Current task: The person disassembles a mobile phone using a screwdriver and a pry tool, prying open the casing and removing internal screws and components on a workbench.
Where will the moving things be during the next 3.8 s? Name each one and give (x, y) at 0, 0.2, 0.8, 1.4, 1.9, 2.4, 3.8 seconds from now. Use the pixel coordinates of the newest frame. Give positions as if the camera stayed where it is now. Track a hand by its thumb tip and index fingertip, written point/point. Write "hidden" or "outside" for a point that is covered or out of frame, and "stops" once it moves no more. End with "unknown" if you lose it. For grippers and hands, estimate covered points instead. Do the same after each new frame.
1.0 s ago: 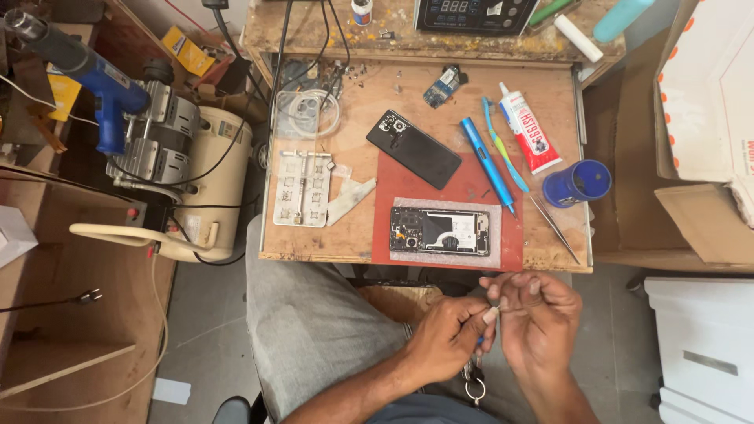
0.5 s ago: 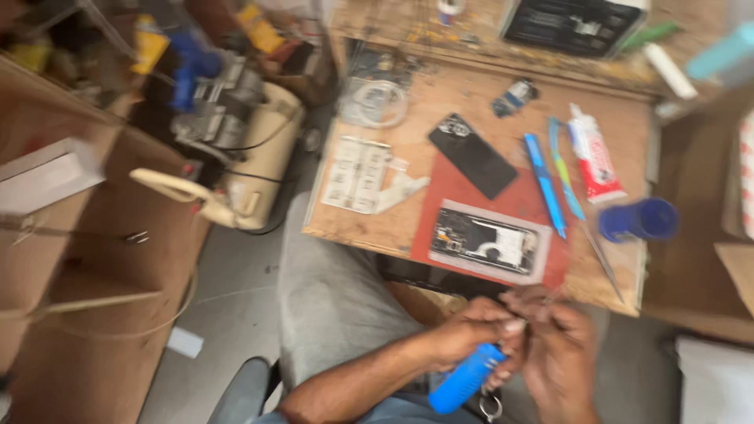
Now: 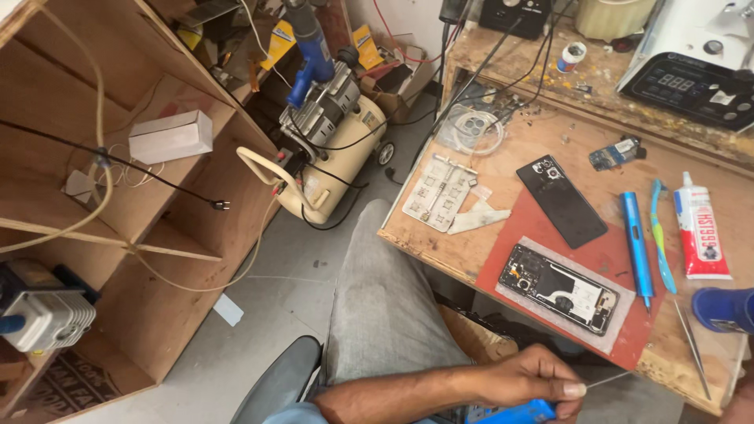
blue-handled rotary tool with thin metal rod: (518, 415) (520, 399) (552, 421) (500, 276) (487, 210) (524, 227) (519, 211)
opened phone with exposed internals: (558, 290) (558, 290) (558, 290) (558, 290) (558, 290) (558, 290) (603, 301)
left hand: (585, 390)/(554, 418) (585, 366)/(574, 397) (629, 398)/outside (537, 227)/(541, 241) (511, 169)/(505, 137) (538, 226)/(549, 204) (551, 298)/(565, 268)
right hand: (712, 373)/(689, 359) (665, 364)/(647, 355) (688, 388)/(668, 392) (727, 373)/(731, 378) (713, 331)/(709, 327) (702, 322)/(699, 309) (681, 333)/(711, 322)

